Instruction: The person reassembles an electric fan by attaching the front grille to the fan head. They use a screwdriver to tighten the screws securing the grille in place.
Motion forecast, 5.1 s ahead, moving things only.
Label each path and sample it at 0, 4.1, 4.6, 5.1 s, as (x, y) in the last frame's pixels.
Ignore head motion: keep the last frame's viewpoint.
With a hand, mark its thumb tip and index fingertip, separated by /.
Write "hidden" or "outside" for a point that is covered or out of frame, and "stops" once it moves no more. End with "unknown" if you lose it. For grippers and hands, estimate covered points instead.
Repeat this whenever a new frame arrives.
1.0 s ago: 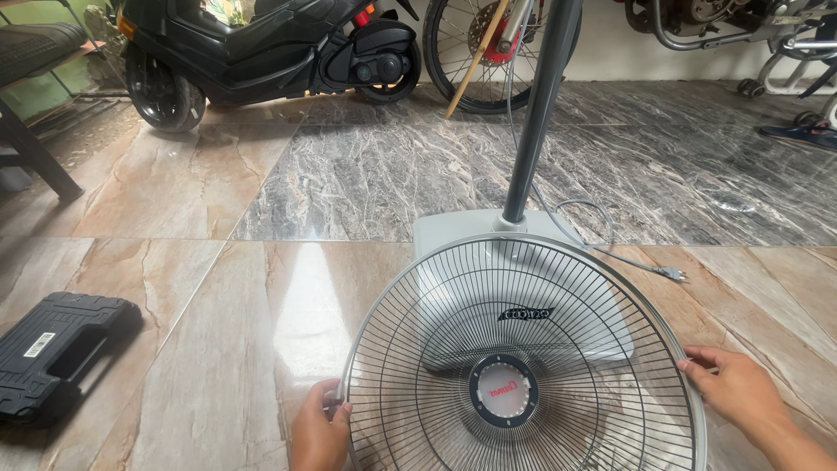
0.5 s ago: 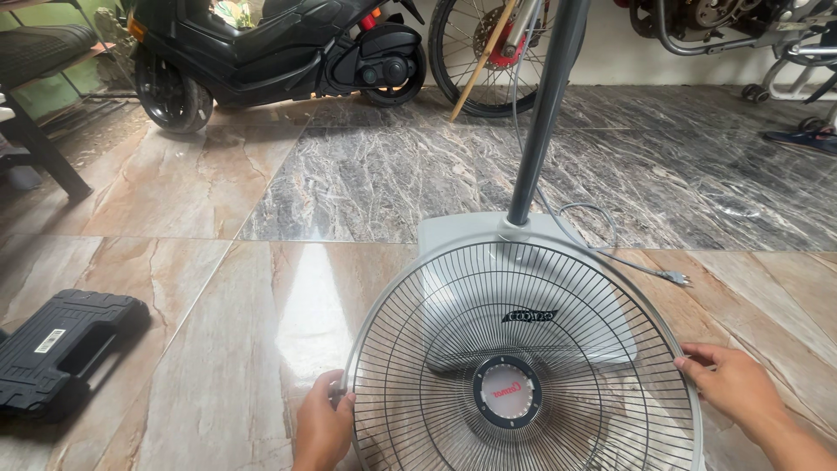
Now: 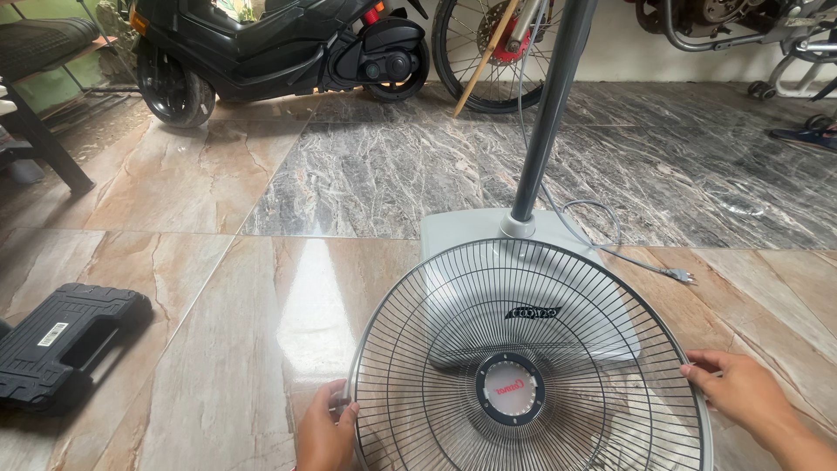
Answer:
round wire fan grille with grey rim: (510, 389) (505, 404) (503, 369) (501, 366)
left hand: (353, 408)/(341, 385) (359, 432)/(337, 427) (361, 405)/(341, 392) outside
right hand: (686, 370)/(690, 359) (674, 395)/(665, 378) (676, 400)/(667, 386) (675, 399)/(668, 387)

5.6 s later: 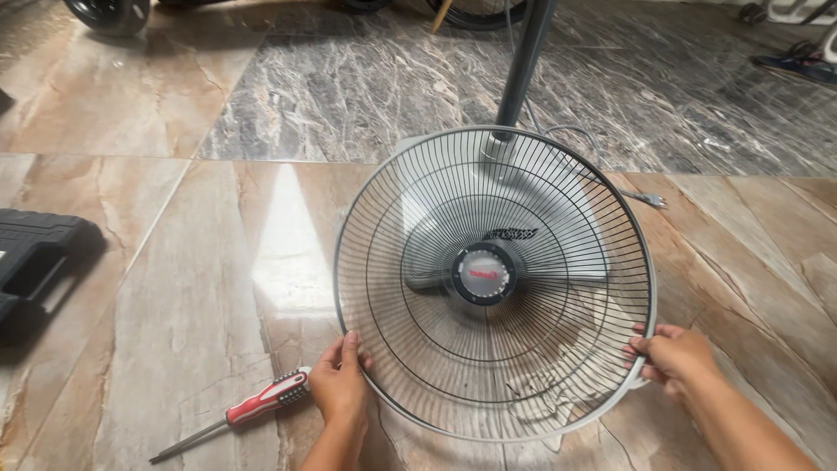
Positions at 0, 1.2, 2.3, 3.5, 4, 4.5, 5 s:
left hand: (352, 339)/(356, 341) (412, 393)/(426, 406) (480, 429)/(492, 436) (467, 428)/(483, 441) (411, 404)/(391, 399) (385, 384)/(383, 381) (384, 375)/(386, 381)
right hand: (637, 338)/(636, 331) (647, 334)/(646, 327) (629, 364)/(624, 359) (627, 365)/(636, 344) (628, 369)/(637, 347) (625, 371)/(632, 354) (626, 370)/(631, 352)

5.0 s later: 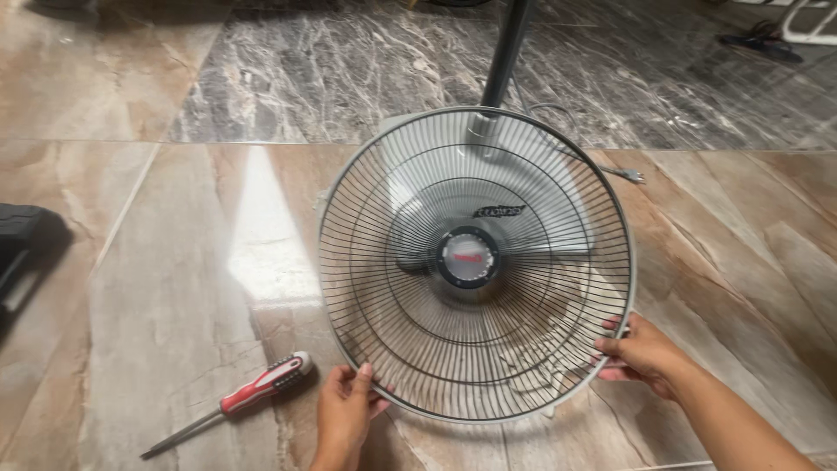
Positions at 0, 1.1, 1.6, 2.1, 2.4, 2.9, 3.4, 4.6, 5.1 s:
round wire fan grille with grey rim: (467, 258) (473, 279) (468, 275) (470, 281) (462, 281) (460, 280) (463, 269) (456, 261) (454, 257)
left hand: (366, 364)/(369, 369) (341, 325)/(327, 311) (344, 320)/(328, 306) (321, 342)/(326, 348) (329, 362)/(342, 369) (335, 370)/(349, 376) (344, 371)/(355, 373) unknown
right hand: (601, 342)/(605, 324) (586, 306)/(599, 295) unknown

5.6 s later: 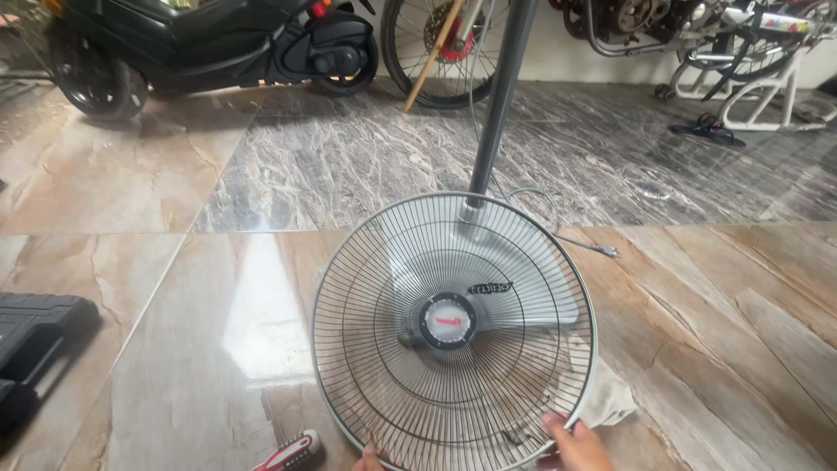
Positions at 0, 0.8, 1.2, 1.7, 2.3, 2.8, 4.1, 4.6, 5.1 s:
round wire fan grille with grey rim: (447, 321) (450, 319) (449, 319) (450, 319) (447, 314) (446, 313) (441, 317) (439, 325) (463, 372)
left hand: (360, 444)/(378, 448) (380, 454)/(389, 454) (384, 458)/(387, 448) (385, 453)/(396, 457) (381, 450)/(393, 454) (380, 451)/(394, 459) (377, 451)/(368, 445) unknown
right hand: (546, 418)/(550, 415) (544, 432)/(551, 422) (543, 428)/(549, 421) (538, 433)/(548, 422) (532, 431)/(539, 415) (529, 430)/(543, 415) (534, 426)/(551, 413) (564, 398)/(571, 378) (596, 402)/(593, 378)

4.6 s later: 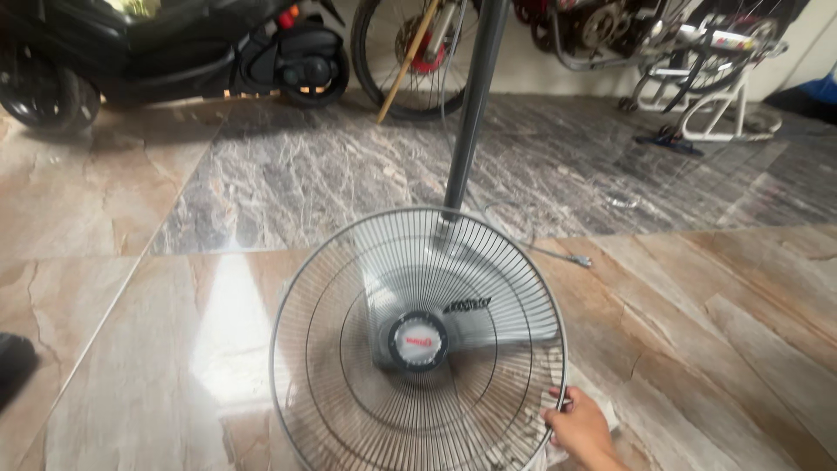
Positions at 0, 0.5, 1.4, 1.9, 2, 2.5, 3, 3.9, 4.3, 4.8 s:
round wire fan grille with grey rim: (417, 341) (442, 389) (446, 428) (443, 432) (445, 433) (444, 434) (439, 423) (430, 448) (433, 468) (423, 451)
right hand: (545, 412)/(551, 391) (577, 413)/(573, 388) (568, 363)/(573, 358) (546, 341)/(547, 332) (547, 340)/(548, 331) (537, 337)/(542, 329) (512, 313)/(517, 311) (480, 319)/(500, 331) (513, 339)/(517, 335) (538, 355)/(548, 351)

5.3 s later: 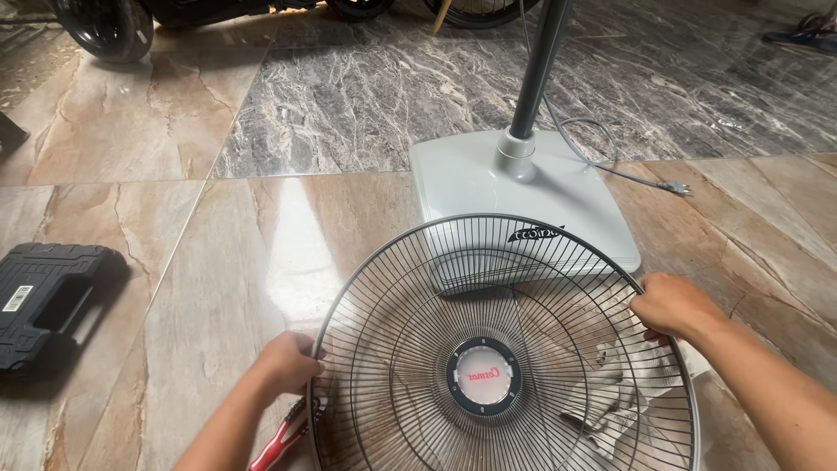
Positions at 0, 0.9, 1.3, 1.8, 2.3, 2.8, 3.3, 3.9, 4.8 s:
round wire fan grille with grey rim: (483, 374) (497, 317) (500, 293) (494, 261) (487, 264) (491, 245) (492, 243) (485, 246) (413, 197)
left hand: (320, 367)/(323, 360) (343, 350)/(346, 341) (361, 367)/(359, 349) (386, 377)/(373, 360) (401, 402)/(380, 393) (494, 412)/(491, 407) (487, 401)/(455, 403) (643, 342)/(620, 277) (397, 147)/(372, 166)
right hand: (646, 301)/(638, 298) (662, 256)/(668, 271) (673, 227)/(689, 227) (685, 206)/(698, 208) (681, 202)/(695, 209) (673, 195)/(689, 202) (672, 198)/(688, 201) (609, 168)/(629, 164) (465, 120)/(440, 93)

